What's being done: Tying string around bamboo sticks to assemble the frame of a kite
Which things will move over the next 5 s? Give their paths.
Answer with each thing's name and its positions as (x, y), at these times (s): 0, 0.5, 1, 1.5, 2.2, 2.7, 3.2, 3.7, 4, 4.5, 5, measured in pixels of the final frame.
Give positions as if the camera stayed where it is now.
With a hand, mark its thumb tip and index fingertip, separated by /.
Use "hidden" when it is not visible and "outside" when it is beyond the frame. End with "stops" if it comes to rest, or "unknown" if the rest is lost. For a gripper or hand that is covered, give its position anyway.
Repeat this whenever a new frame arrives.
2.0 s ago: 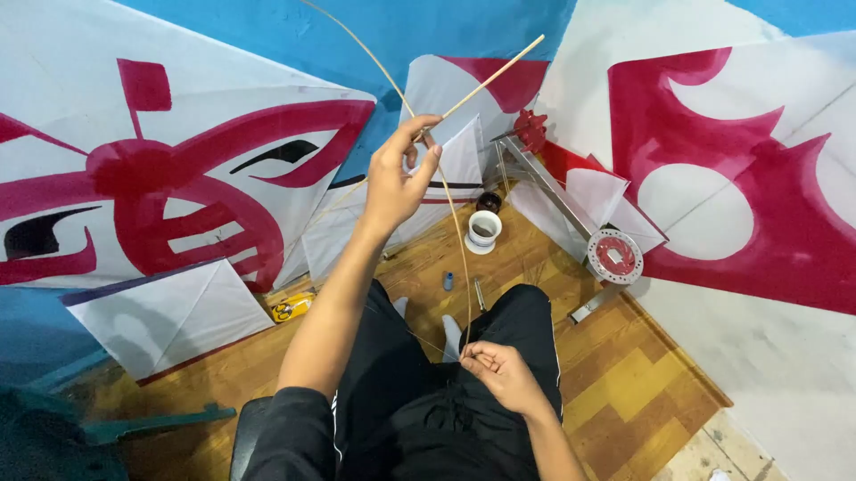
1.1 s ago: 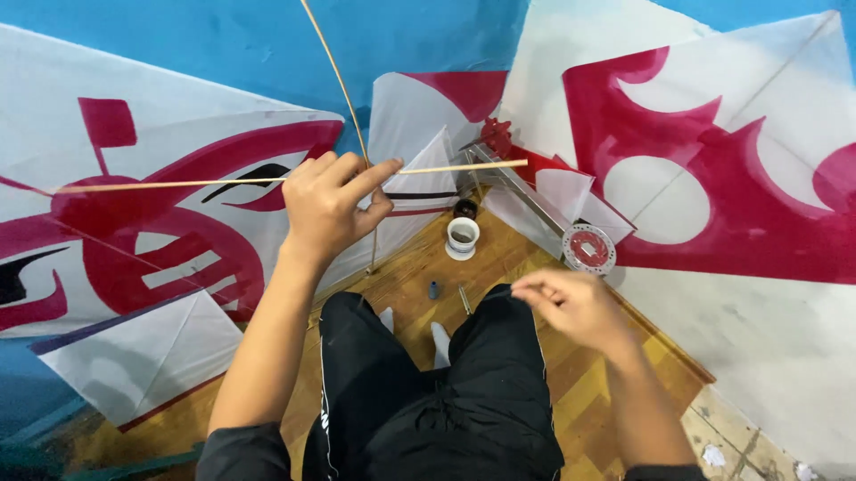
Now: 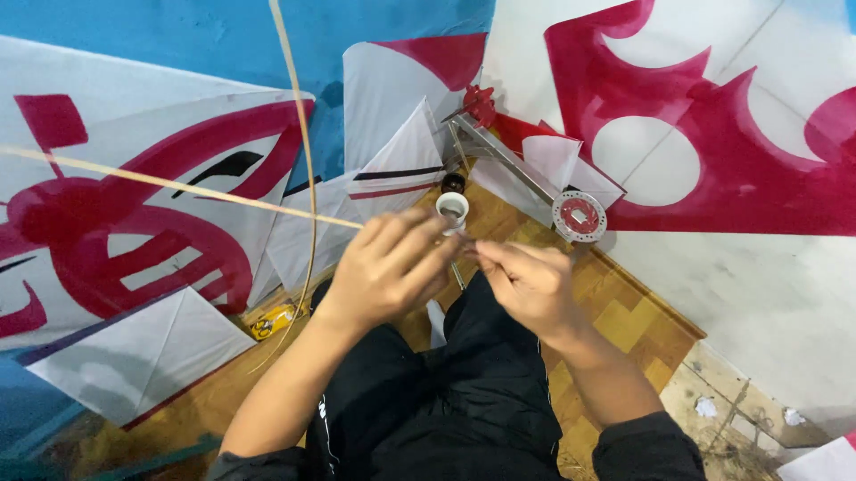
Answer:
bamboo cross kite frame: (314, 216) (284, 243) (291, 237) (298, 231) (290, 232) (276, 226) (299, 239) (316, 242) (321, 244) (297, 246) (303, 248)
thin white string: hidden hidden (470, 258) (475, 250) (468, 261) (463, 268) (490, 246) (494, 235) (494, 230) (453, 265) (479, 260)
left hand: (450, 248)/(461, 233) (434, 253)/(441, 250) (446, 254)/(448, 250) (449, 252)/(456, 248) (444, 242)/(449, 234) (428, 221)/(428, 216) (448, 243)/(447, 241) (460, 249)/(455, 251) (463, 257)/(463, 256) (442, 242)/(441, 237) (443, 245)/(442, 245)
right hand: (481, 247)/(468, 247) (474, 261)/(467, 265) (488, 248)/(479, 250) (493, 232)/(489, 232) (467, 256)/(466, 258) (478, 301)/(466, 300) (532, 239)/(514, 238) (518, 214)/(511, 213) (507, 189)/(498, 189) (455, 293)/(457, 300) (517, 270)/(497, 267)

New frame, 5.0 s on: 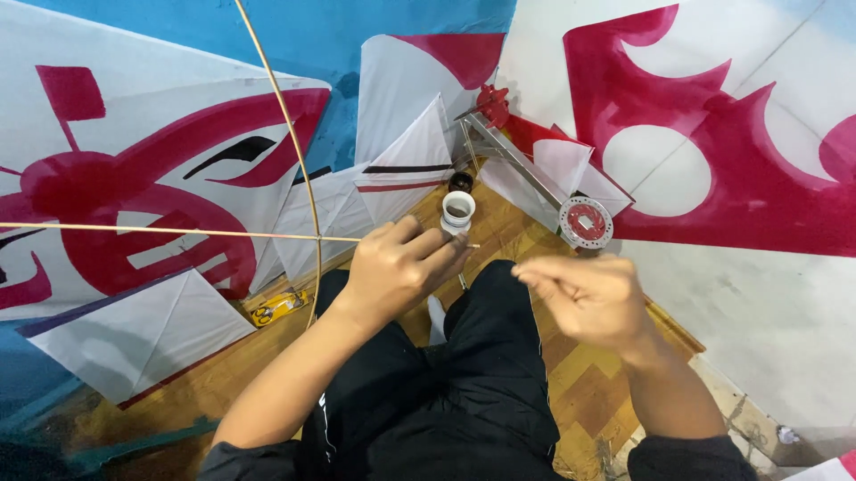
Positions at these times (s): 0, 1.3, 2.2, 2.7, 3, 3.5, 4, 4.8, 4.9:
bamboo cross kite frame: (318, 238) (318, 238) (331, 249) (326, 247) (331, 251) (336, 256) (327, 256) (338, 258) (340, 256)
thin white string: (495, 259) (474, 270) (483, 273) (488, 275) (502, 265) (494, 256) (479, 278) (501, 262) (500, 263)
left hand: (459, 242)/(457, 242) (452, 236)/(450, 239) (472, 254)/(471, 260) (463, 245)/(464, 248) (472, 253)/(472, 258) (477, 263)/(479, 267) (460, 250)/(463, 252) (477, 266)/(477, 268) (479, 267)/(478, 271)
right hand: (533, 272)/(513, 268) (493, 290)/(476, 285) (485, 255)/(469, 260) (503, 292)/(485, 294) (529, 256)/(505, 258) (503, 228)/(485, 235) (484, 296)/(477, 315) (516, 236)/(500, 249) (513, 235)/(496, 246)

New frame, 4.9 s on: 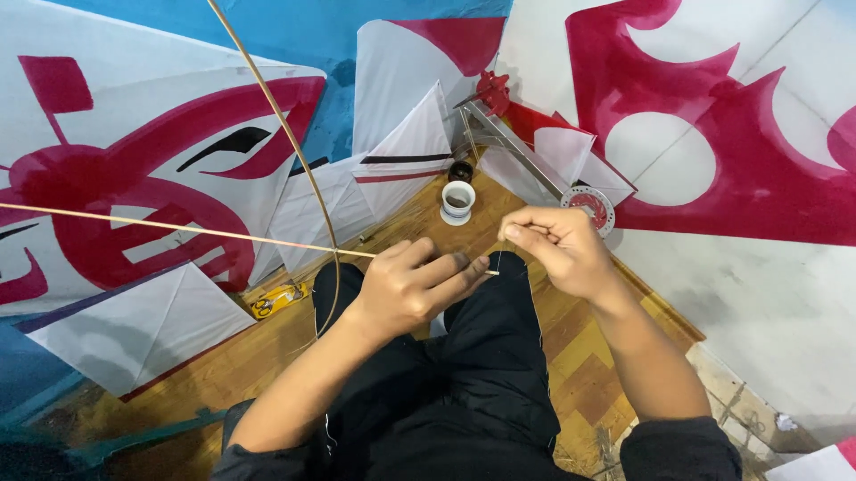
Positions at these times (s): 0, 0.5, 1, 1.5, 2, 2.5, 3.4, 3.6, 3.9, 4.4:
bamboo cross kite frame: (336, 251) (324, 236) (357, 222) (392, 218) (416, 216) (418, 134) (407, 144) (408, 137) (344, 124) (291, 135)
thin white string: (499, 257) (470, 260) (494, 266) (484, 254) (540, 231) (585, 212) (538, 181) (545, 180) (572, 167) (572, 157)
left hand: (478, 262)/(477, 265) (456, 237)/(462, 239) (469, 288)/(453, 288) (432, 369)/(440, 357) (323, 114)/(369, 117) (404, 160)/(382, 133) (403, 153)/(427, 156) (405, 143)/(422, 125) (346, 130)/(360, 115) (286, 140)/(302, 128)
right hand: (513, 228)/(495, 239) (475, 275)/(468, 289) (528, 234)/(512, 235) (547, 171)/(531, 163) (549, 192)/(542, 192) (559, 176)/(555, 184) (560, 184)/(547, 188) (566, 178)/(553, 179) (607, 172)/(595, 173) (665, 162)/(638, 163)

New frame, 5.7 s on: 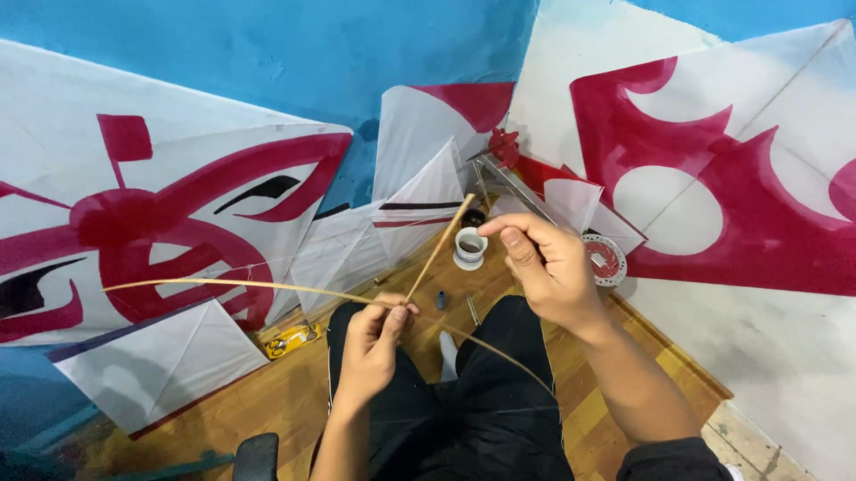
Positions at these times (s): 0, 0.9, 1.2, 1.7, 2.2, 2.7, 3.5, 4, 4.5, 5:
bamboo cross kite frame: (403, 306) (406, 318) (409, 313) (402, 242) (376, 230) (374, 271) (342, 261) (341, 263) (338, 265) (334, 269)
thin white string: (502, 274) (538, 255) (510, 236) (572, 209) (506, 207) (440, 206) (489, 250) (489, 252) (488, 253) (498, 256)
left hand: (401, 312)/(415, 318) (409, 325)/(410, 339) (415, 318)/(419, 329) (408, 241)/(404, 256) (381, 231)/(377, 226) (485, 244)/(496, 222) (473, 246)/(488, 240) (470, 245)/(486, 240) (467, 244)/(486, 237) (469, 254)/(484, 250)
right hand: (502, 238)/(484, 237) (557, 196)/(546, 213) (530, 233)/(516, 232) (586, 212)/(580, 203) (535, 224)/(528, 220) (486, 233)/(483, 235) (501, 248)/(490, 252) (497, 251)/(487, 256) (496, 258)/(487, 264) (514, 247)/(501, 254)

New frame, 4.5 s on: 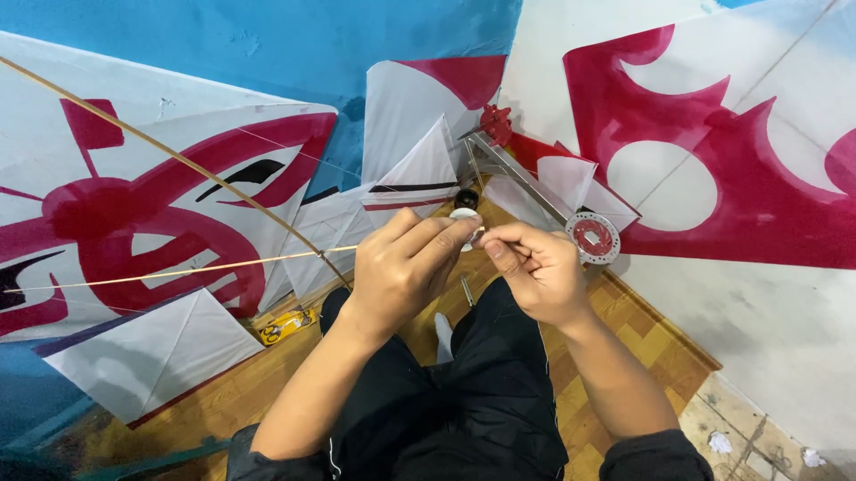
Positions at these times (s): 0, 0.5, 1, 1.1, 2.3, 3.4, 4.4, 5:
thin white string: (479, 237) (489, 239) (478, 242) (475, 243) (485, 251) (494, 263) (498, 272) (482, 267)
left hand: (457, 228)/(476, 220) (460, 238)/(475, 233) (461, 249)/(473, 240) (454, 246)/(468, 239) (469, 256)/(473, 252) (466, 265)/(467, 267) (468, 264)/(464, 269) (464, 259)/(460, 263)
right hand: (488, 241)/(479, 248) (506, 229)/(493, 237) (486, 235)/(470, 246) (477, 247)/(470, 261) (494, 244)/(480, 255) (505, 249)/(499, 266) (510, 263)/(496, 286) (491, 264)/(489, 293)

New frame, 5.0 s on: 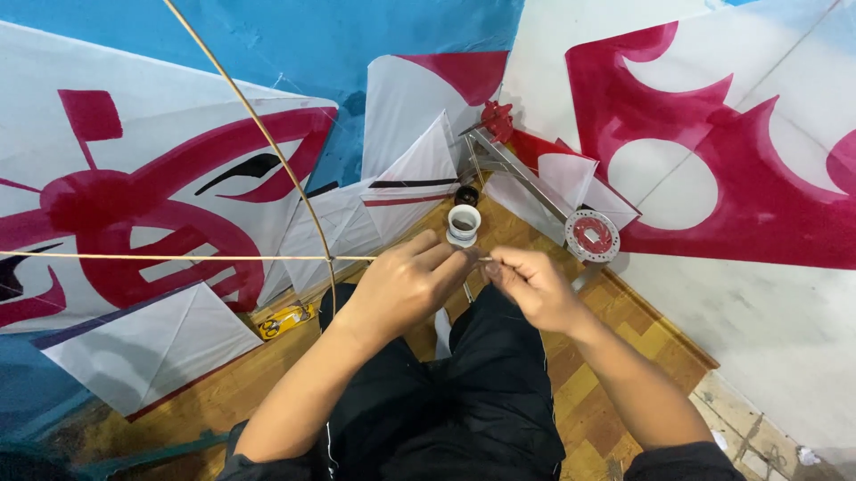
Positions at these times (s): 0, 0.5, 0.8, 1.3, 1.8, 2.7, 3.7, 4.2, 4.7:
bamboo cross kite frame: (329, 258) (332, 248) (333, 251) (324, 256) (329, 253) (326, 215) (305, 187) (307, 184) (299, 185)
thin white string: (486, 265) (496, 267) (499, 264) (485, 266) (501, 269) hidden (470, 297) hidden hidden
left hand: (467, 257)/(464, 261) (469, 258)/(460, 266) (471, 265)/(465, 269) (464, 254)/(458, 264) (470, 259)/(468, 263) (449, 167)/(450, 177) (267, 13)/outside (296, 33)/(313, 6) (389, 94)/(392, 80)
right hand: (494, 262)/(491, 291) (511, 262)/(496, 283) (513, 248)/(496, 268) (488, 270)/(489, 298) (520, 264)/(507, 282) (510, 245)/(497, 248) (525, 282)/(516, 274) (515, 277)/(512, 277) (516, 275)/(510, 250)

